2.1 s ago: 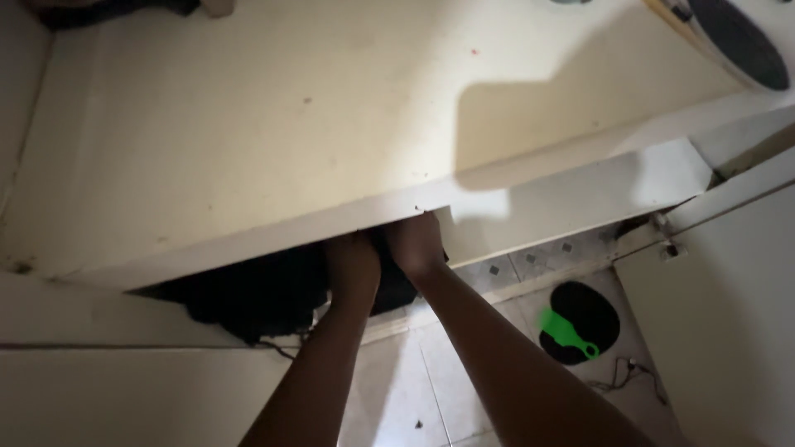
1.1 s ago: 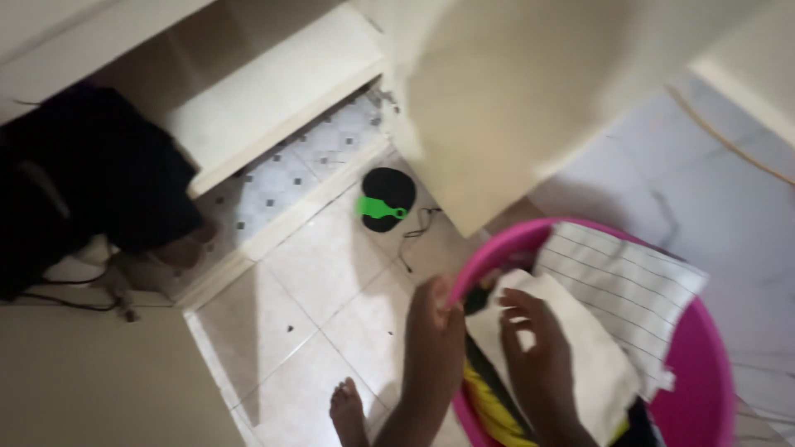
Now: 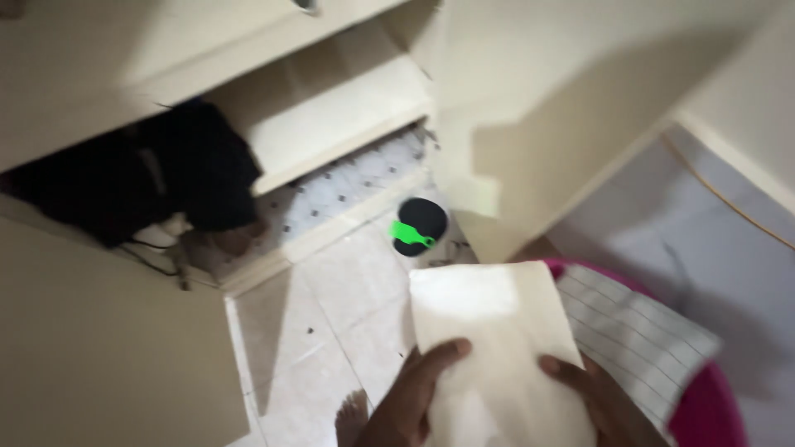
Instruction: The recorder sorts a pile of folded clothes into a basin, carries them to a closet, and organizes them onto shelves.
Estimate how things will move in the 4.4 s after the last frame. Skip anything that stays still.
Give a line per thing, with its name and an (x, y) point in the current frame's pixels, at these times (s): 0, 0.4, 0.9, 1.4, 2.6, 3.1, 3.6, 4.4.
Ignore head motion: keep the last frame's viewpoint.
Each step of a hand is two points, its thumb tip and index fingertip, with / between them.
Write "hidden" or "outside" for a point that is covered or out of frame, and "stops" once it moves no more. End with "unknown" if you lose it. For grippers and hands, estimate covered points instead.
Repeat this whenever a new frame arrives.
folded white garment: (497, 354) (349, 285) (272, 181) (277, 180) (238, 131) stops
folded dark green garment: hidden hidden hidden hidden (531, 337) (489, 298) (302, 217) (241, 190)
left hand: (450, 368)/(455, 340) (273, 266)/(275, 263) (256, 179)/(217, 154) (280, 198)/(238, 175) (518, 336)/(505, 349) (465, 306)/(457, 286) (238, 207)/(233, 202) (195, 198)/(204, 197)
right hand: (527, 349)/(528, 325) (379, 267)/(388, 257) (282, 144)/(296, 142) (314, 170)/(335, 169) (546, 350)/(577, 334) (527, 327)/(530, 302) (324, 220)/(329, 211) (264, 137)/(251, 148)

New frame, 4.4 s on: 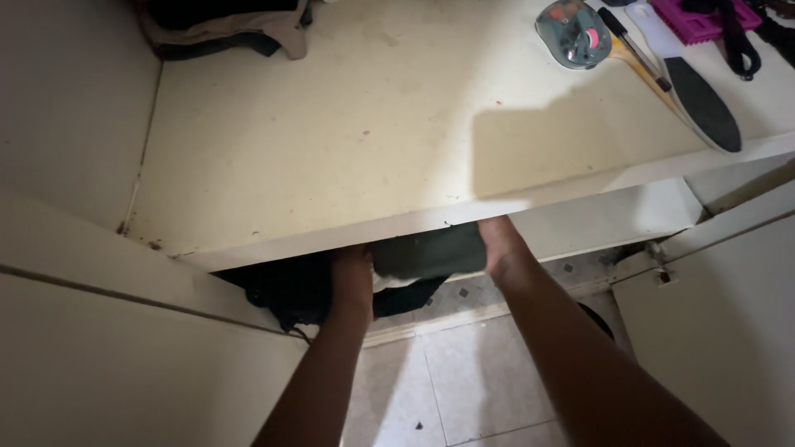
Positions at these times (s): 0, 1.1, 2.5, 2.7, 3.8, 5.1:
folded dark green garment: (429, 251) (443, 245) (354, 127) stops
folded yellow garment: hidden hidden outside outside hidden (457, 136)
left hand: (365, 235)/(367, 230) (432, 233)/(425, 215) outside outside (485, 297)/(447, 273) (536, 279)/(534, 264)
right hand: (469, 189)/(443, 193) (474, 174)/(466, 158) outside outside unknown

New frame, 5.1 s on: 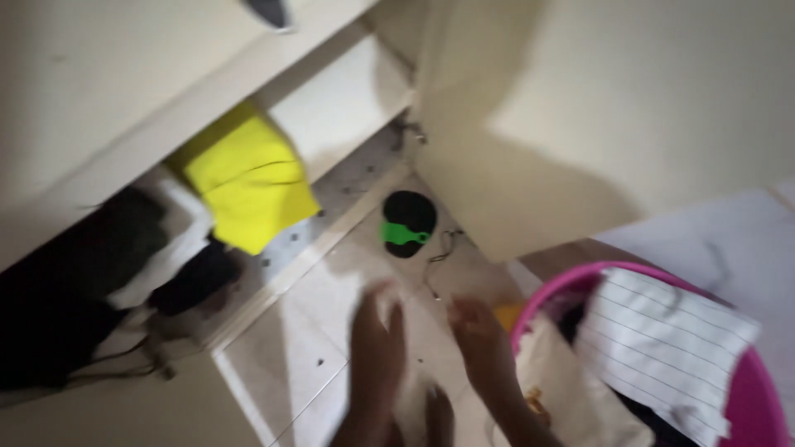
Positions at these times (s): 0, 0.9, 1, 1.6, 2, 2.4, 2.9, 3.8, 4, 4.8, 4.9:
beige garment with giraffe print: (571, 397) (570, 379) (592, 392) (593, 388) (454, 368) (313, 289) (333, 296) (353, 295) (316, 274) (240, 171) (240, 171)
folded black and pink clothes: hidden (718, 412) (718, 412) hidden hidden hidden hidden hidden hidden outside outside
left hand: (400, 305)/(392, 286) (554, 384)/(518, 377) (561, 382)/(526, 378) (576, 416)/(551, 374) (431, 395)/(401, 349) (277, 324)/(205, 299) (280, 294)/(230, 270) (316, 270)/(272, 255) (365, 313)/(316, 277) outside/(617, 430) outside/(615, 422)
right hand: (459, 319)/(462, 307) (559, 367)/(580, 333) (567, 386)/(586, 350) (633, 381)/(620, 332) unknown

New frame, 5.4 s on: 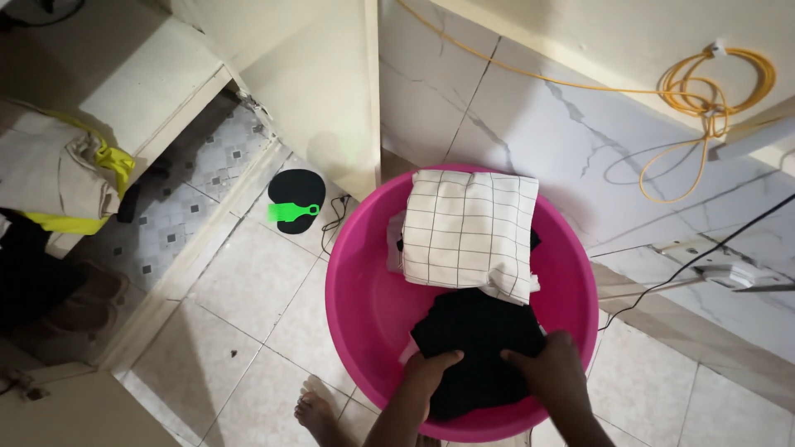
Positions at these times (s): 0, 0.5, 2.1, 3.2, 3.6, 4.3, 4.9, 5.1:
folded black and pink clothes: (478, 350) (476, 350) (369, 291) outside outside outside stops
pink plastic basin: (461, 302) (461, 302) (461, 302) (461, 302) (461, 302) outside outside (636, 414)
left hand: (462, 355)/(440, 356) (455, 356)/(402, 327) (240, 294)/(266, 289) (291, 80)/outside (277, 95)/(215, 7) (478, 331)/(473, 316) (509, 310)/(546, 242) (314, 197)/(349, 143)
right hand: (509, 352)/(548, 337) (496, 353)/(523, 316) unknown

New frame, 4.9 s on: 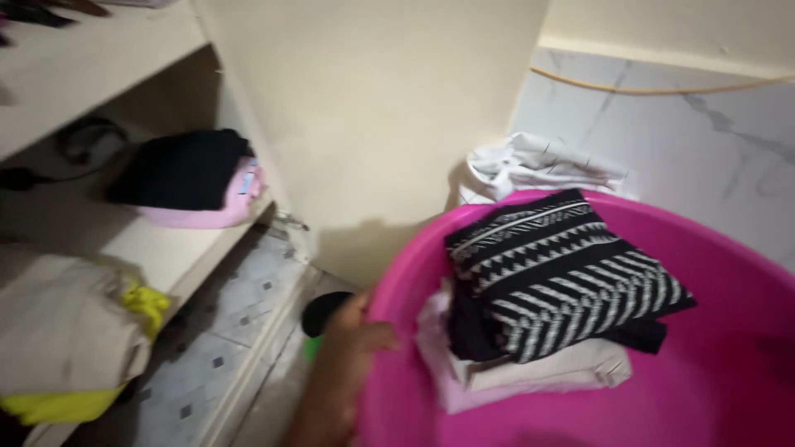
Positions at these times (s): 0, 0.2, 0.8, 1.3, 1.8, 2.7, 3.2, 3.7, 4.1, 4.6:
beige garment with giraffe print: (65, 323) (65, 323) (65, 323) (65, 323) (65, 323) (65, 323) (65, 323) (65, 323) (65, 323) outside
white grid-patterned garment: (534, 168) (534, 168) (534, 168) (534, 168) (534, 168) (347, 243) (257, 231) (188, 343) (122, 241) (104, 251)
pink plastic basin: (584, 354) (455, 352) (203, 304) (211, 288) (174, 280) (188, 431) stops
left hand: (393, 336)/(401, 291) (254, 323)/(267, 288) (82, 392)/(87, 370) (141, 381)/(134, 375) (165, 303)/(142, 295) (227, 277)/(221, 270) (140, 255)/(169, 242) (81, 388)/(99, 349) outside outside
right hand: (664, 381)/(645, 353) (600, 342)/(582, 328) (321, 222)/(323, 222) (280, 229)/(286, 225) (293, 247)/(299, 227) (331, 233)/(348, 220) (225, 207)/(233, 185) (238, 398)/(233, 285) outside/(51, 222) (8, 240)/(82, 225)

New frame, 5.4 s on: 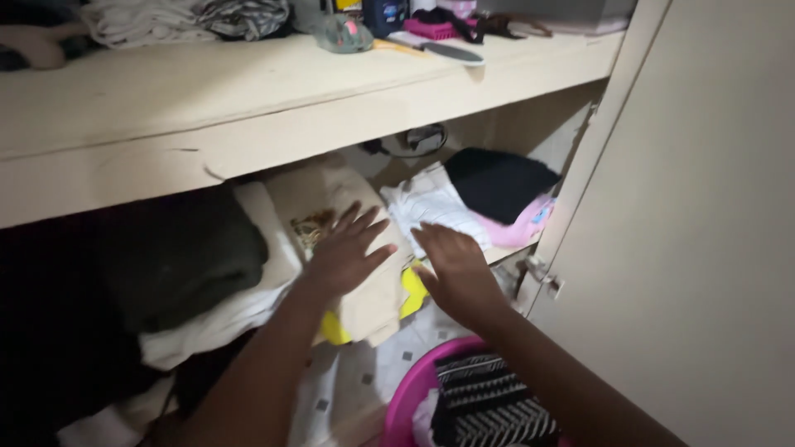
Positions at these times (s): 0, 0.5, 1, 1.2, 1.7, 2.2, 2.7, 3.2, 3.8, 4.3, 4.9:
folded black garment: (211, 366) (211, 366) (211, 366) (211, 366) (235, 291) (227, 270) (210, 248) (142, 241) stops
beige garment with giraffe print: (348, 255) (323, 214) (298, 191) stops
black and white patterned garment: (491, 404) (491, 404) (491, 404) (491, 404) (491, 404) (491, 404) (491, 404) (491, 404) (491, 404) (426, 284) (419, 249)
left hand: (389, 254)/(382, 223) (281, 341)/(268, 297) (184, 290)/(91, 215) (165, 286)/(70, 209) (161, 274)/(55, 207) (183, 298)/(184, 284) (221, 304)/(209, 275) (222, 321)/(208, 296) (282, 259)/(280, 218) (425, 324)/(411, 317) (387, 288)/(403, 312)
right hand: (412, 277)/(408, 232) (345, 293)/(313, 225) (229, 255)/(138, 208) (210, 248)/(126, 207) (221, 301)/(252, 276) (233, 301)/(228, 281) (243, 297)/(223, 265) (325, 297)/(328, 285) (387, 272)/(390, 268) (445, 309)/(454, 306) (430, 277)/(418, 276)

